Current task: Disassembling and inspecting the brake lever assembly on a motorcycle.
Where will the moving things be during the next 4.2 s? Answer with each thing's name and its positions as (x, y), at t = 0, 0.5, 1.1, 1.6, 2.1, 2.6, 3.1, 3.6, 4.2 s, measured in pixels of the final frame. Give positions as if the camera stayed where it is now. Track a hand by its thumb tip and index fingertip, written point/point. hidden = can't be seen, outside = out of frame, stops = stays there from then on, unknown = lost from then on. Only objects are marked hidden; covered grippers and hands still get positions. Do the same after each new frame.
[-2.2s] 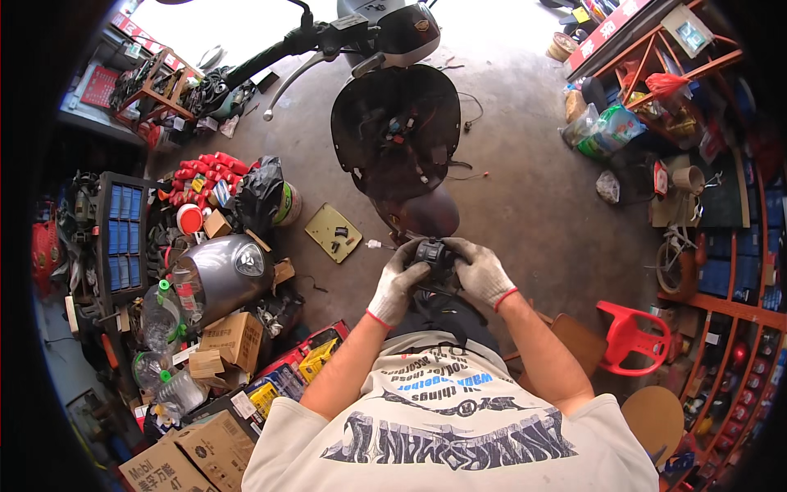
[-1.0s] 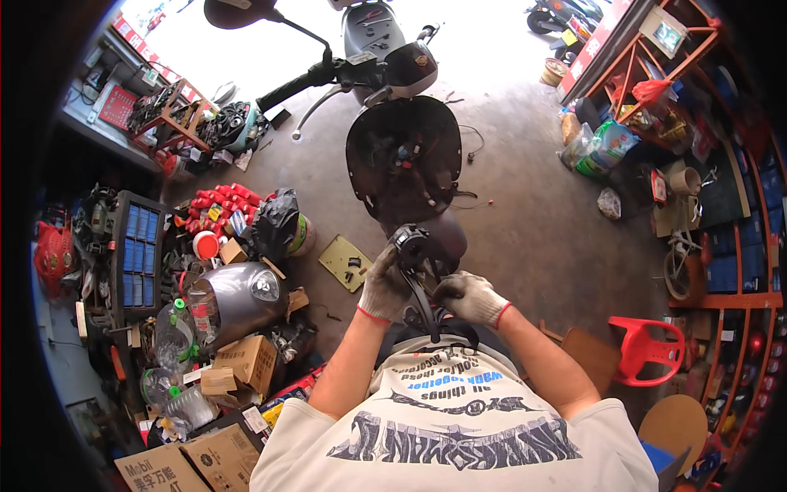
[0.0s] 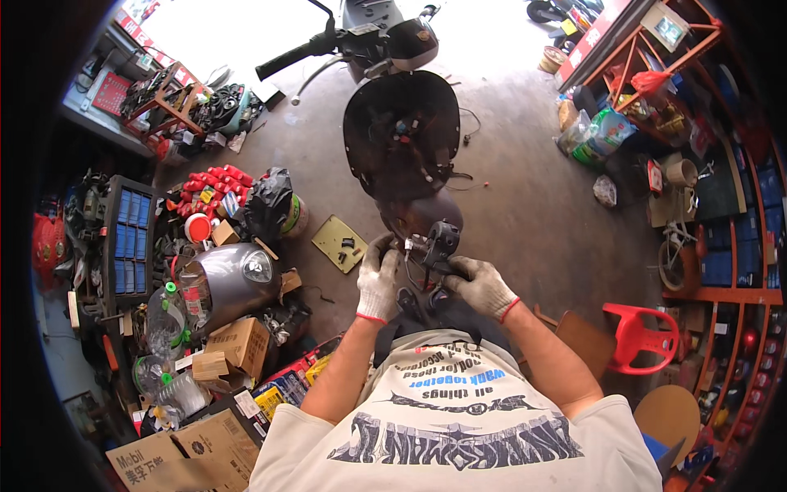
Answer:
black brake lever assembly: (439, 247) (464, 280) (538, 239) (550, 241) (544, 246) (544, 246) (523, 253) (523, 250) (526, 248)
left hand: (393, 251)/(391, 236) (470, 275)/(463, 260) (525, 234)/(523, 227) (548, 240)/(538, 232) (522, 245)/(529, 243) (520, 242)/(533, 243) (519, 254)/(514, 242) (527, 264)/(508, 231) (507, 259)/(517, 239)
right hand: (449, 281)/(447, 266) (488, 300)/(478, 288) (554, 236)/(546, 250) (563, 234)/(556, 250) (570, 240)/(566, 256) (563, 235)/(559, 249) (554, 262)/(540, 260) (552, 266)/(537, 256) (567, 264)/(546, 258)

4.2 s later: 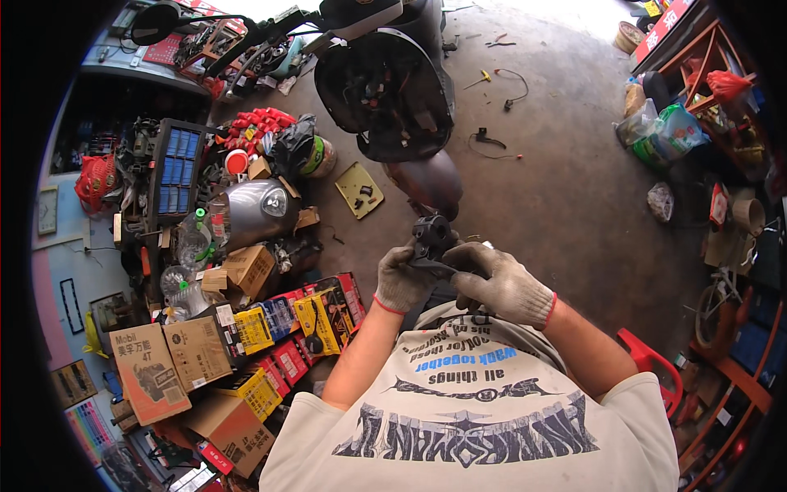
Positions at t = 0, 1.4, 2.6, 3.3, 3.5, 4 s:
black brake lever assembly: (432, 244) (417, 296) (388, 281) (383, 264) (403, 243) (475, 169)
long red-handled screwdriver: hidden (391, 207) (423, 212) (463, 264) (519, 228) (553, 229)
left hand: (408, 250)/(446, 230) (396, 288)/(405, 285) (376, 286)/(383, 284) (362, 258)/(370, 256) (380, 231)/(390, 228) (455, 139)/(463, 143)
right hand: (457, 281)/(453, 263) (455, 251)/(451, 254) (421, 217)/(423, 208) (503, 275)/(498, 268) (546, 284)/(549, 254) (586, 286)/(592, 254)

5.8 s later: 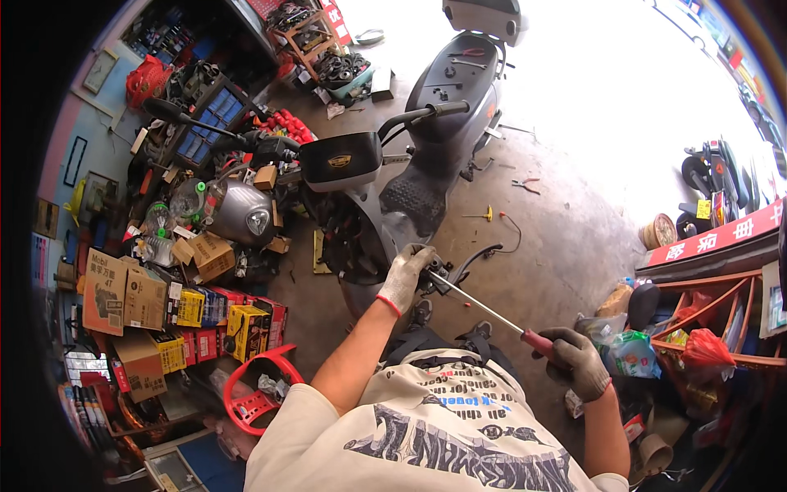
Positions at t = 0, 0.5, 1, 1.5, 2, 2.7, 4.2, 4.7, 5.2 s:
black brake lever assembly: (439, 277) (431, 271) (430, 266) (430, 265) (429, 264) (431, 265) (423, 256) (426, 260) (428, 263)
long red-handled screwdriver: (504, 321) (500, 296) (498, 292) (498, 289) (497, 288) (497, 289) (486, 296) stops
left hand: (428, 249)/(433, 252) (417, 241)/(422, 247) (418, 238)/(422, 242) (418, 238)/(424, 242) (418, 238)/(424, 244) (419, 237)/(428, 243) (408, 233)/(418, 242) (412, 236)/(417, 241) (415, 236)/(421, 244)
right hand: (554, 359)/(545, 336) (564, 317)/(559, 307) (559, 321)/(558, 304) (562, 314)/(564, 296) (561, 316)/(563, 294) (555, 318)/(559, 293) (544, 337)/(543, 323) (545, 331)/(543, 317) (551, 313)/(547, 306)

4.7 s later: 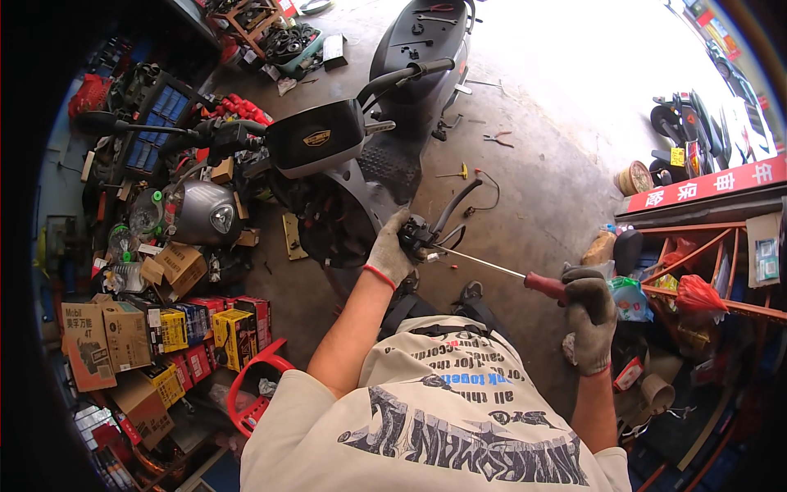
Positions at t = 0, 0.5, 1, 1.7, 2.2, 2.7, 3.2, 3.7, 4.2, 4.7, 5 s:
black brake lever assembly: (423, 236) (427, 239) (426, 240) (426, 240) (426, 239) (428, 237) (427, 235) (425, 236) (422, 234) (421, 231) (440, 228)
long red-handled screwdriver: (509, 272) (510, 269) (510, 272) (511, 272) (511, 270) (514, 266) (517, 263) (514, 265) (514, 264) (554, 264) (591, 275)
left hand: (404, 211)/(411, 217) (408, 212)/(416, 219) (405, 211)/(415, 220) (409, 213)/(418, 220) (410, 213)/(420, 218) (409, 211)/(419, 215) (410, 210)/(420, 214) (410, 209)/(419, 215) (406, 207)/(414, 212) (402, 208)/(413, 217) (419, 202)/(432, 210)
right hand: (572, 302)/(571, 290) (576, 283)/(570, 276) (563, 294)/(562, 276) (566, 291)/(567, 271) (569, 292)/(568, 267) (573, 285)/(572, 264) (577, 282)/(575, 261) (573, 283)/(571, 263) (570, 301)/(569, 294) (622, 285)/(626, 264) (592, 236)/(590, 223)

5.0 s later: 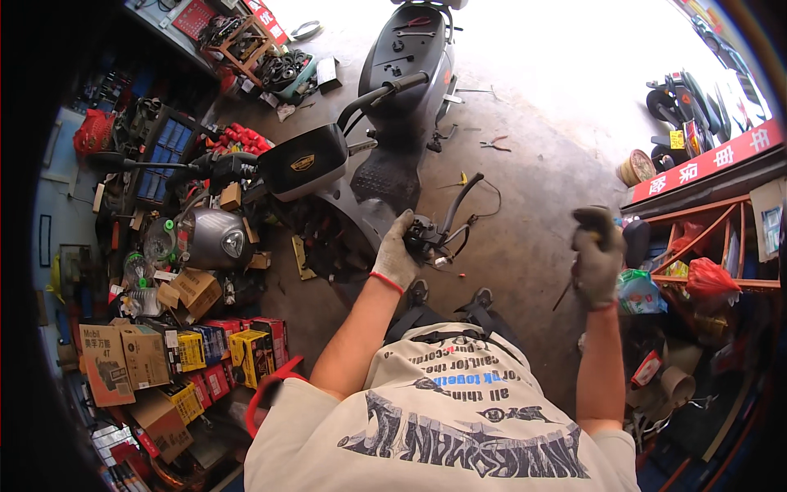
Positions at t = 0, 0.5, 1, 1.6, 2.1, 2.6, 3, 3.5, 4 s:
black brake lever assembly: (429, 236) (458, 222) (457, 216) (449, 239) (451, 245) (448, 247) (440, 248) (435, 251) (432, 252)
long red-handled screwdriver: (578, 268) (499, 251) (502, 248) (574, 216) (548, 222) (546, 220) (533, 227) (528, 238) (522, 244)
left hand: (406, 214)/(419, 220) (432, 193)/(441, 198) (439, 191)/(446, 194) (427, 218)/(435, 221) (431, 226)/(440, 231) (428, 226)/(439, 232) (419, 227)/(428, 230) stops
right hand: (575, 228)/(573, 215) (463, 208)/(466, 218) (468, 201)/(469, 212) (680, 173)/(667, 158) (652, 176)/(640, 162) (644, 180)/(627, 168) (612, 193)/(590, 213) (602, 216)/(581, 230) (590, 234)/(574, 231)

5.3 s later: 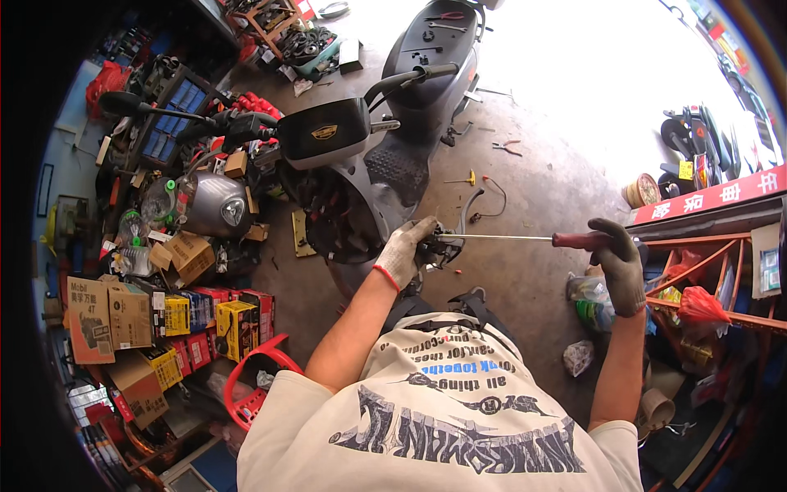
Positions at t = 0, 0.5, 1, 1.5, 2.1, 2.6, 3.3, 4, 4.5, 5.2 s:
long red-handled screwdriver: (534, 239) (532, 239) (533, 238) (531, 241) (533, 238) (541, 256) (532, 249) (536, 246) (538, 249) (542, 246)
left hand: (428, 221)/(435, 222) (426, 220)/(435, 225) (424, 220)/(433, 225) (425, 218)/(433, 223) (421, 216)/(430, 222) (412, 211)/(425, 219) (418, 212)/(430, 220) (425, 217)/(433, 226) stops
right hand: (602, 240)/(595, 222) (605, 245)/(598, 218) (605, 243)/(597, 221) (607, 244)/(597, 222) (600, 259)/(594, 237) (611, 267)/(608, 249) (604, 258)/(599, 243) (603, 246)/(594, 225) (603, 250)/(596, 228) (609, 242)/(601, 225)

